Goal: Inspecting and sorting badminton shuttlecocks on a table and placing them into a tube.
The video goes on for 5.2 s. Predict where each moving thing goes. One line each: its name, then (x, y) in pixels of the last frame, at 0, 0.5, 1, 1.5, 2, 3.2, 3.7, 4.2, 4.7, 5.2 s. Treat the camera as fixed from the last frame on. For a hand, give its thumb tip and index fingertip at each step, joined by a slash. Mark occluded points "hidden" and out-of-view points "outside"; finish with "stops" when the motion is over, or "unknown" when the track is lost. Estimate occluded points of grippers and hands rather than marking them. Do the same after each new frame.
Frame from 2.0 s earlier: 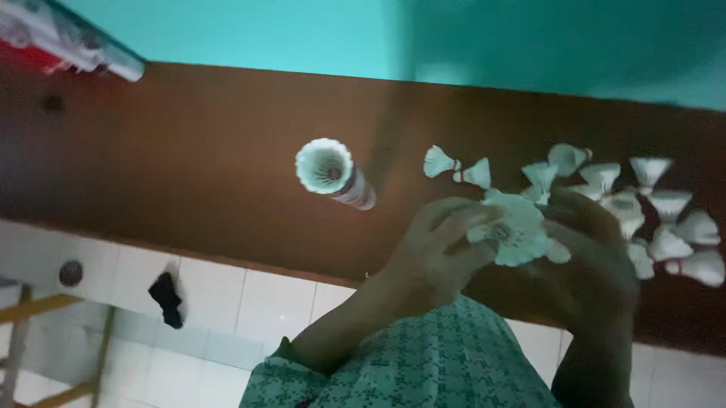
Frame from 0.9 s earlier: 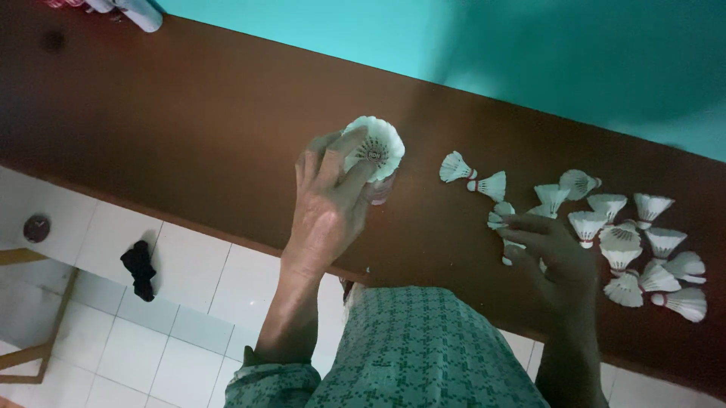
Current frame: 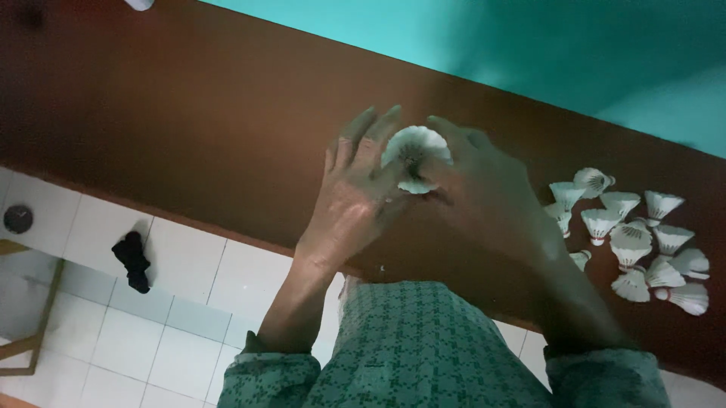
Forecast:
white feather shuttlecock: (415, 160) (429, 173) (459, 156) stops
white shuttlecock with red band and split feathers: (503, 218) (503, 218) (521, 212) (533, 208) (508, 210) (544, 234) (573, 247) (553, 241) (571, 249) (578, 257)
left hand: (401, 190)/(404, 174) (408, 202)/(413, 169) (439, 198)/(422, 146) (501, 247)/(506, 225) (493, 217)/(493, 212) (541, 236)/(539, 210) (560, 267)/(569, 233) (542, 256)/(546, 226) (560, 272)/(564, 240) (563, 277)/(565, 244)
right hand: (425, 198)/(426, 171) (420, 202)/(426, 179) (531, 217)/(514, 173) (543, 216)/(546, 207) (514, 210)/(527, 204) (573, 231)/(571, 228) (588, 267)/(609, 260) (636, 297)/(635, 277) (588, 282)/(586, 259) (582, 295)/(589, 256)

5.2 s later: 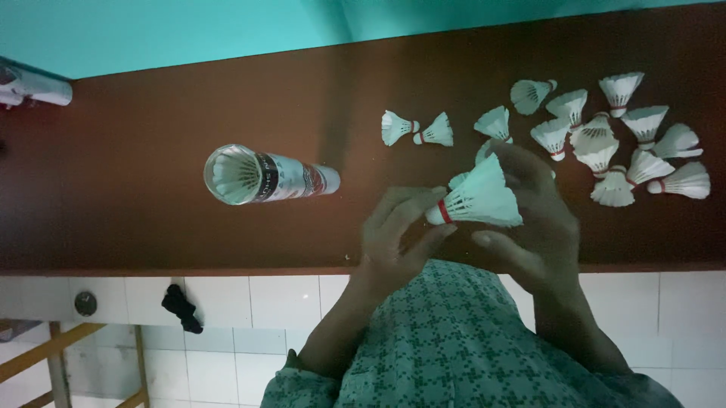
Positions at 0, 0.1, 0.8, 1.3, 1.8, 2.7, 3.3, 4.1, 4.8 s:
white shuttlecock with red band and split feathers: (478, 196) (480, 197) (484, 189) (460, 178) (486, 181) (481, 188) (457, 181) (478, 188) (469, 186)
left hand: (453, 227)/(441, 193) (452, 228)/(441, 191) (454, 210)/(442, 181) (436, 209)/(424, 185) (455, 214)/(447, 180) (451, 219)/(434, 177) (437, 211)/(415, 176) (454, 215)/(439, 181) (457, 219)/(432, 181)
right hand: (474, 241)/(472, 197) (468, 235)/(467, 199) (459, 209)/(496, 146) (555, 208)/(555, 211) (480, 209)/(477, 183) (474, 217)/(478, 185) (530, 209)/(524, 189) (481, 206)/(483, 172) (489, 210)/(491, 196)

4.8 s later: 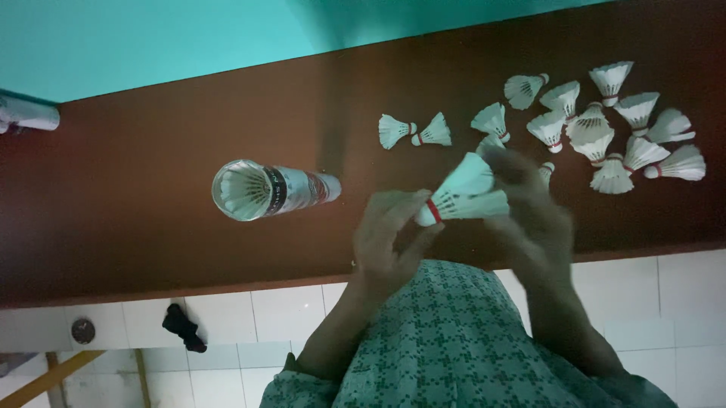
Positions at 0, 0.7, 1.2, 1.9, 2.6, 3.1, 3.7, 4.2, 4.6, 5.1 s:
white shuttlecock with red band and split feathers: (463, 195) (455, 191) (466, 193) (458, 190) (467, 193) (455, 191) (458, 190) (452, 184) (456, 190) (426, 176)
left hand: (453, 227)/(426, 192) (446, 219)/(424, 186) (454, 222)/(431, 187) (441, 213)/(424, 183) (447, 227)/(429, 188) (441, 217)/(419, 186) (441, 218)/(424, 185) (437, 211)/(417, 178) (432, 214)/(413, 177) (412, 208)/(379, 171)
right hand: (484, 218)/(485, 204) (497, 206)/(490, 205) (473, 212)/(471, 194) (514, 196)/(499, 201) (477, 205)/(467, 200) (496, 193)/(486, 202) (472, 208)/(470, 206) (484, 216)/(472, 190) (458, 210)/(459, 191) (528, 184)/(523, 176)

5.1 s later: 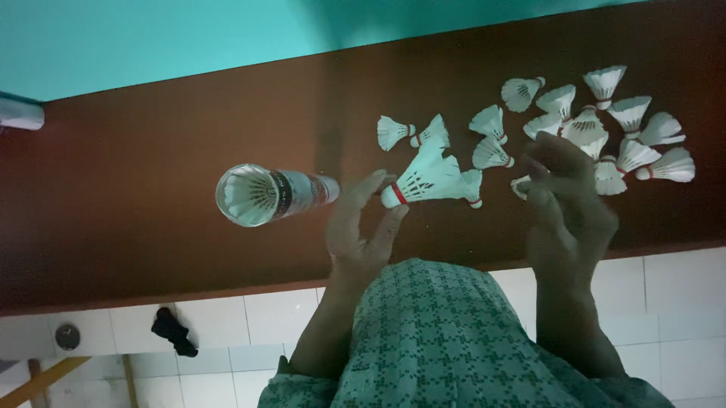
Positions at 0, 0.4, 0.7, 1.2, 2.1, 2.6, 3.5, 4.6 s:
white shuttlecock with red band and split feathers: (428, 177) (457, 191) (441, 184) (457, 190) (453, 188) (449, 191) (436, 188) (430, 189)
left hand: (414, 209)/(381, 171) (440, 225)/(414, 185) (417, 217)/(397, 189) (430, 219)/(412, 194) (427, 216)/(412, 197) (429, 220)/(407, 184) (419, 213)/(398, 183) (413, 212)/(387, 188)
right hand: (531, 185)/(525, 177) (455, 220)/(458, 180) (512, 194)/(513, 182) (439, 235)/(459, 189) (462, 206)/(471, 168) (452, 212)/(455, 181) (448, 207)/(472, 192) (473, 215)/(456, 189)

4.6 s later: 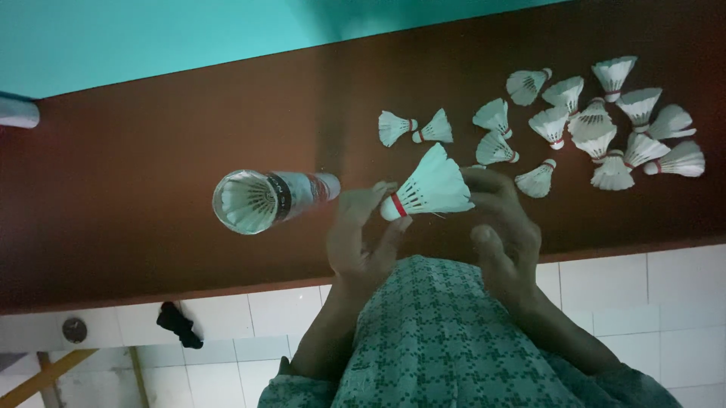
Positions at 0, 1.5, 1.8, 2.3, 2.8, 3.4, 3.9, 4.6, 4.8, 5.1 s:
white shuttlecock with red band and split feathers: (430, 187) (446, 187) (444, 188) (443, 187) (430, 184) (442, 192) (423, 188) (452, 203) (453, 209) (455, 213)
left hand: (413, 210)/(386, 186) (421, 219)/(392, 184) (433, 226)/(392, 182) (418, 220)/(399, 195) (406, 214)/(388, 194) (415, 216)/(400, 195) (396, 219)/(359, 170) (410, 215)/(418, 195) (425, 234)/(408, 195) (408, 223)/(405, 197)
right hand: (473, 213)/(456, 186) (453, 211)/(456, 173) (457, 215)/(458, 205) (480, 222)/(462, 186) (510, 194)/(511, 204) (468, 198)/(463, 200) (429, 237)/(450, 152) (409, 239)/(416, 163) (404, 245)/(388, 198) (421, 254)/(417, 188)

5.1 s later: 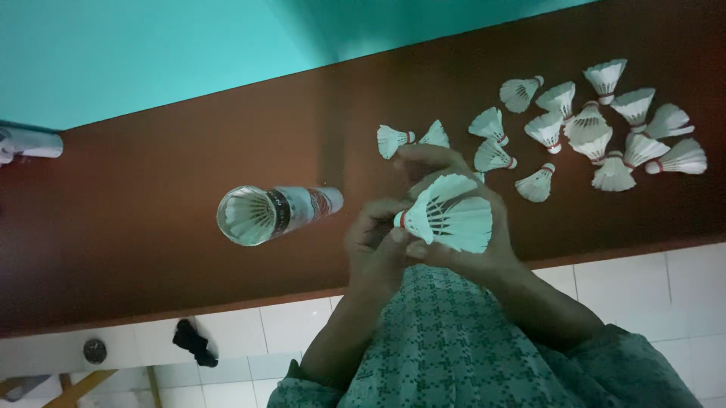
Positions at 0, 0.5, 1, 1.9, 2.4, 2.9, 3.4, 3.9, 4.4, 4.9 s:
white shuttlecock with red band and split feathers: (447, 214) (436, 209) (462, 218) (411, 214) (433, 227) (365, 262) (282, 179) (287, 190) (285, 191) (257, 210)
left hand: (405, 226)/(401, 201) (391, 229)/(402, 208) (419, 233)/(429, 213) (388, 241)/(393, 222) (389, 287)/(375, 238) (370, 284)/(365, 276) (299, 195)/(290, 196) (335, 220)/(311, 201) (333, 216)/(301, 203) (303, 221)/(243, 173)
right hand: (413, 253)/(407, 191) (508, 264)/(485, 150) (467, 258)/(460, 178) (451, 227)/(447, 213) (451, 249)/(446, 243) (403, 286)/(382, 251) (435, 227)/(425, 208) (450, 222)/(443, 203) (500, 195)/(493, 183) (470, 192)/(481, 169)

